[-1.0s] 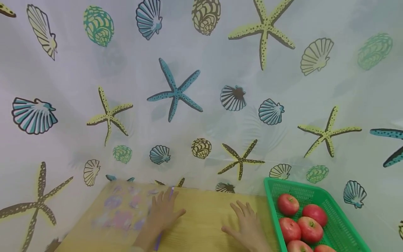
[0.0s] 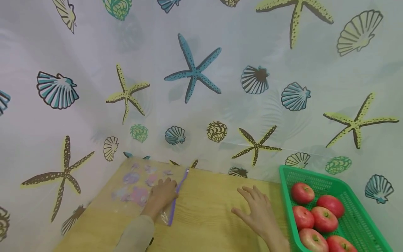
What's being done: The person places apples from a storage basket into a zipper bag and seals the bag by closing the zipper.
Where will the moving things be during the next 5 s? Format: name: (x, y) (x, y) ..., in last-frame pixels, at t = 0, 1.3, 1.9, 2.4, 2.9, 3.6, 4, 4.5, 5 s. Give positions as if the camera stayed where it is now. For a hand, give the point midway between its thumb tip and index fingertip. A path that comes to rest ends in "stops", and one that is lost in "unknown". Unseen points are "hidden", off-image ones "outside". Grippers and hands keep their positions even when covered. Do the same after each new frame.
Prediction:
clear zipper bag with purple seal: (145, 190) (187, 199) (197, 209) (204, 197) stops
left hand: (180, 188) (213, 180) (223, 185) (201, 166) (210, 170) stops
right hand: (235, 195) (221, 191) (224, 188) (243, 197) (240, 196) (266, 198) (287, 206) (300, 216) (303, 228)

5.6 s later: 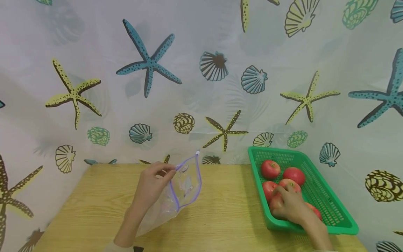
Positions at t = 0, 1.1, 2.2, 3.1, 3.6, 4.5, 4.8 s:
clear zipper bag with purple seal: (171, 195) (173, 196) (175, 203) (173, 195) (177, 197) stops
red apple: (279, 205) (252, 180) (192, 184) (157, 207) (168, 206) stops
red apple: (313, 212) (313, 212) (313, 212) (313, 212) (313, 212) (304, 211) (303, 210)
right hand: (271, 200) (247, 176) (192, 178) (230, 175) (254, 178) (291, 202) (293, 205)

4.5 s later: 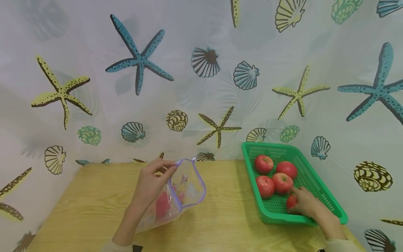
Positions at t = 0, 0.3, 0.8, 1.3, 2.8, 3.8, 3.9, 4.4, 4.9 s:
red apple: (295, 204) (295, 203) (292, 194) (281, 179) (195, 176) (165, 212) stops
right hand: (284, 196) (286, 199) (283, 189) (273, 176) (194, 173) (217, 173) (222, 172) (241, 167) (254, 171)

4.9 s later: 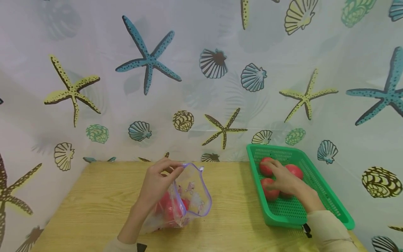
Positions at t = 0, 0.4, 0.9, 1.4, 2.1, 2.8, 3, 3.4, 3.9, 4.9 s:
red apple: (270, 189) (269, 191) (270, 191) (272, 187) (265, 168) (209, 178) (200, 182) (185, 180) (168, 193) hidden
left hand: (186, 166) (186, 166) (186, 166) (188, 167) (189, 166) (188, 164) (188, 163) (183, 158) (174, 154) (184, 158)
right hand: (260, 173) (262, 189) (265, 191) (266, 185) (256, 169) (207, 179) (200, 182) (187, 181) (196, 175) (252, 164)

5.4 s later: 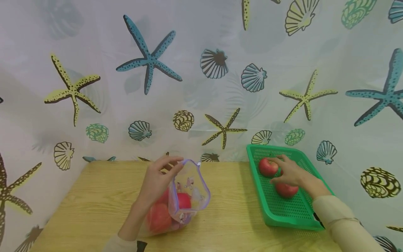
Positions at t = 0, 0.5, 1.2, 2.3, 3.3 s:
red apple: (286, 188) (285, 187) (281, 176) (234, 166) (190, 190)
right hand: (266, 168) (279, 186) (273, 175) (232, 167) (193, 174)

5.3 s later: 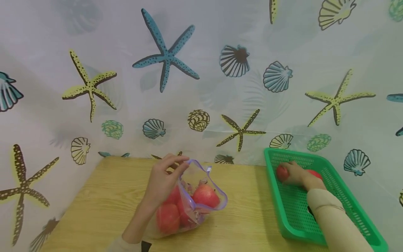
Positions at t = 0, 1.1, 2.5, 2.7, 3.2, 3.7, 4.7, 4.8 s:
red apple: (206, 197) (207, 199) (209, 205) (207, 201) stops
red apple: (284, 173) (283, 167) (200, 188) (195, 180) (187, 188) (190, 189) stops
right hand: (277, 172) (276, 165) (200, 182) (198, 181) (220, 172) (267, 157) unknown

